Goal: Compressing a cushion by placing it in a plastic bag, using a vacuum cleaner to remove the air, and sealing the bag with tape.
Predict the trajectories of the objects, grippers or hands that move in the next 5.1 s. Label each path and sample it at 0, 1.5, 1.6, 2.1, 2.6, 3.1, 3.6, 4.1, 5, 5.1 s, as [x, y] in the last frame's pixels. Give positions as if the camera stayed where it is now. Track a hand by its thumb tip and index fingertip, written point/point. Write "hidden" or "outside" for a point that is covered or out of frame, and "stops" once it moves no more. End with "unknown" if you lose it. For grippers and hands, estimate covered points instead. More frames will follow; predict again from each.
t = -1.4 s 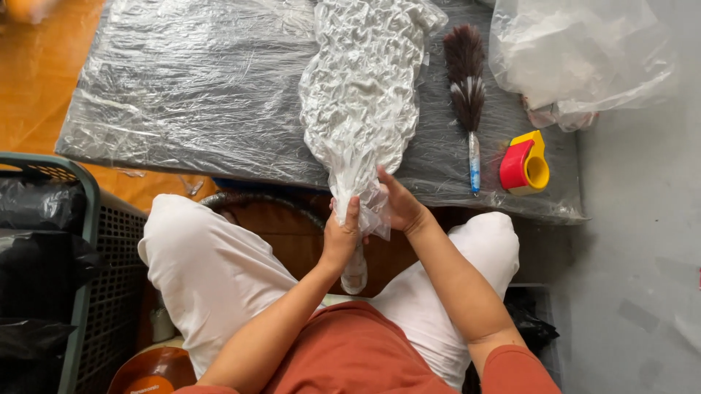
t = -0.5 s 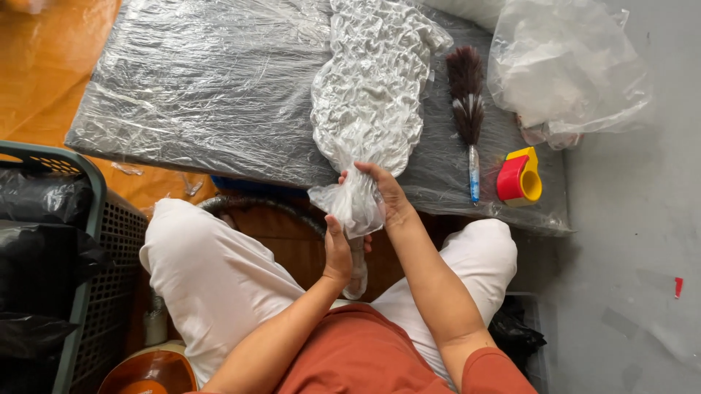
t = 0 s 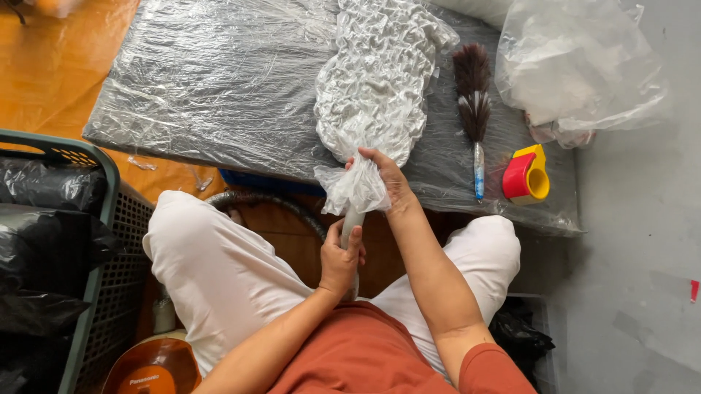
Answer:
white cushion in clear plastic bag: [375, 85] [381, 87] [381, 88] [375, 96] [357, 110] [378, 102] [383, 88] [392, 95] [388, 95] [383, 92]
grey vacuum hose with nozzle: [349, 243] [323, 224] [328, 220] [289, 209] [370, 261] stops
left hand: [359, 227]/[354, 224] [295, 206]/[304, 210] [299, 199]/[309, 200] [338, 199]/[341, 193] [211, 279]/[231, 272] outside unknown
right hand: [364, 151]/[357, 160] [368, 180]/[377, 182] [368, 180]/[376, 182] [366, 186]/[377, 187] [374, 174]/[371, 173] [384, 177]/[385, 171] [374, 193]/[385, 190] [378, 193]/[381, 187] [386, 196]/[388, 197] [383, 194]/[385, 192]

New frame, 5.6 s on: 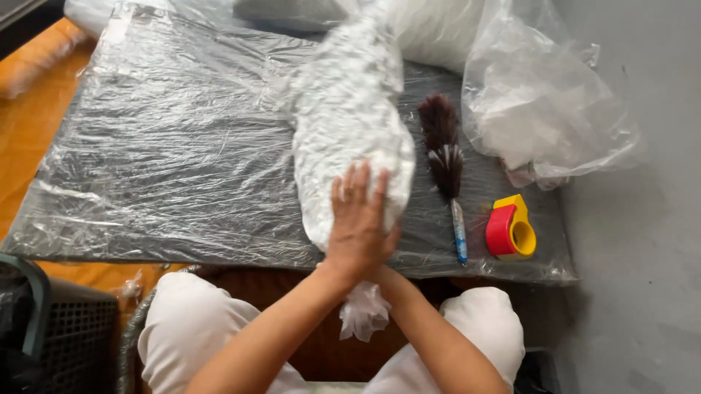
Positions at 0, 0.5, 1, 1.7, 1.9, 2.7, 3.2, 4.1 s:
white cushion in clear plastic bag: [350, 137] [366, 162] [369, 170] [301, 112] [344, 151] [353, 155] [333, 157] [337, 153]
left hand: [397, 220]/[384, 169] [368, 195]/[335, 175] [330, 183]/[319, 190] [365, 181]/[330, 139] [396, 212]/[359, 170] [340, 188]/[309, 179] [402, 253]/[394, 205] [379, 240]/[377, 204]
right hand: [351, 278]/[352, 256] [353, 269]/[365, 269] [361, 272]/[361, 262] [336, 255]/[338, 244] [337, 267]/[338, 260] [353, 270]/[358, 282] [352, 275]/[353, 284] [355, 270]/[358, 274]

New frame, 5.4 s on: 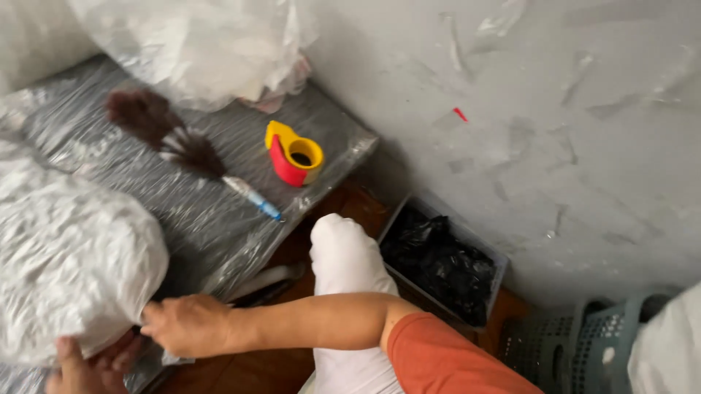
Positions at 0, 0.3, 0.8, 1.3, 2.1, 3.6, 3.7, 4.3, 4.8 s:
white cushion in clear plastic bag: [66, 263] [78, 265] [89, 251] [99, 248] [96, 245] [67, 224] [79, 225] [69, 254] [80, 252]
strip of clear tape: hidden hidden hidden hidden hidden [261, 115] [214, 150] [188, 286] [196, 287]
left hand: [68, 336]/[90, 328] [131, 326]/[146, 320] [139, 305]/[156, 307] [164, 297]/[167, 296] [150, 302]/[159, 297] [183, 291]/[193, 287] [189, 284]/[201, 279] [136, 321]/[191, 298] [167, 300]/[197, 302]
right hand: [150, 330]/[159, 318] [149, 328]/[163, 317] [171, 310]/[176, 305] [186, 346]/[173, 308] [401, 144]/[402, 140] [293, 136]/[300, 137] [262, 165]/[269, 166] [196, 273]/[206, 268] [201, 274]/[213, 271]

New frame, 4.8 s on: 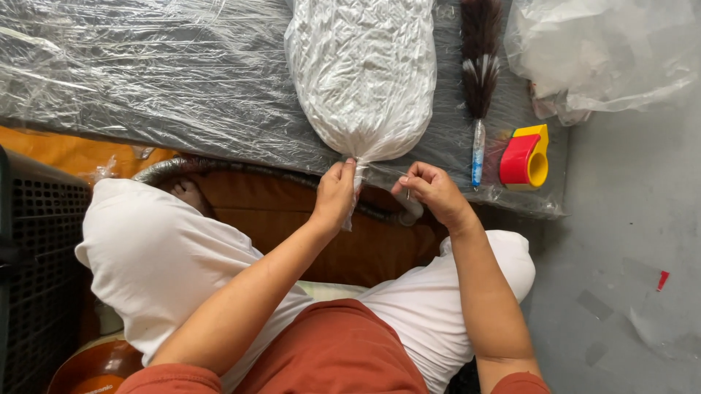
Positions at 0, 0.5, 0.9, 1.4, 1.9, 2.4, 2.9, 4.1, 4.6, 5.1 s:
white cushion in clear plastic bag: [361, 63] [358, 79] [359, 91] [350, 96] [350, 90] [353, 81] [343, 74] [351, 104] [348, 99] [347, 84]
strip of clear tape: [380, 177] [367, 190] [361, 200] [332, 194] [291, 189] [265, 193] [265, 175] [369, 222] [368, 210] [323, 190]
left hand: [352, 159]/[359, 182] [336, 172]/[331, 167] [328, 184]/[338, 199] [326, 188]/[331, 201] [324, 188]/[328, 197] [326, 190]/[334, 197] [324, 186]/[334, 196] [344, 192]/[345, 200] [342, 189]/[346, 200] [334, 190]/[339, 201]
right hand: [400, 178]/[408, 186] [390, 198]/[396, 204] [380, 204]/[384, 207] [322, 196]/[318, 193] [309, 201]/[317, 199] [288, 181]/[293, 162] [287, 170]/[291, 170] [398, 227]/[385, 216] [382, 218]/[378, 215] [320, 190]/[314, 184]

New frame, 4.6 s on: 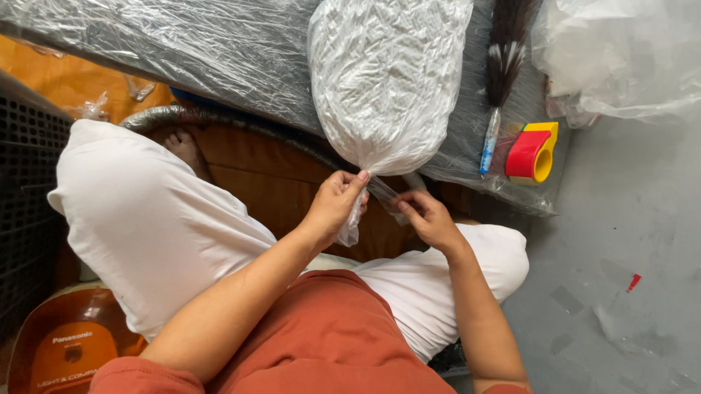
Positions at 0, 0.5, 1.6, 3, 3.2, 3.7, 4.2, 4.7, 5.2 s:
white cushion in clear plastic bag: [386, 74] [386, 57] [386, 56] [392, 62] [394, 76] stops
strip of clear tape: [384, 195] [337, 167] [343, 165] [394, 185] [397, 195] [402, 196] [396, 197] [390, 195] [389, 196]
left hand: [364, 170]/[364, 182] [354, 170]/[355, 182] [355, 173]/[356, 182] [377, 194]/[372, 184] [379, 188]/[372, 186] [379, 185]/[378, 190] stops
right hand: [396, 205]/[391, 201] [332, 167]/[325, 159] [349, 176]/[336, 163] [424, 191]/[423, 183] [428, 203]/[427, 198] [431, 203]/[426, 198] [423, 210]/[424, 215] [407, 210]/[397, 205] [402, 192]/[399, 214]

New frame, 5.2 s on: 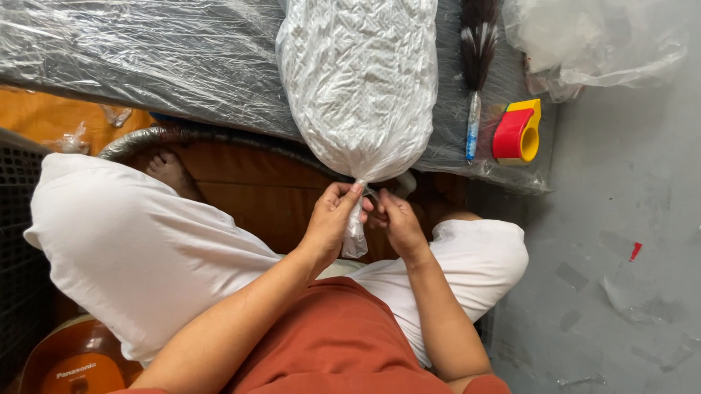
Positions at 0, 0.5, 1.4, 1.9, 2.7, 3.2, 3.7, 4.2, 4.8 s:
white cushion in clear plastic bag: [359, 79] [361, 62] [391, 43] [388, 46] [377, 45] [381, 46] [409, 49] [441, 52] [524, 48]
strip of clear tape: [371, 195] [369, 196] [382, 197] [369, 186] [353, 182] hidden hidden hidden hidden
left hand: [360, 184]/[360, 188] [358, 185]/[358, 192] [364, 190]/[367, 200] [363, 191]/[368, 203] [358, 191]/[360, 192] [362, 206]/[362, 202] [374, 210]/[373, 204] [390, 198]/[384, 186] [480, 185]/[521, 170]
right hand: [383, 190]/[384, 212] [378, 207]/[378, 202] [395, 209]/[390, 219] [377, 188]/[371, 210] [349, 208]/[349, 210] [357, 212]/[360, 178] [387, 202]/[383, 189] [400, 212]/[420, 194] [485, 156]/[507, 142]

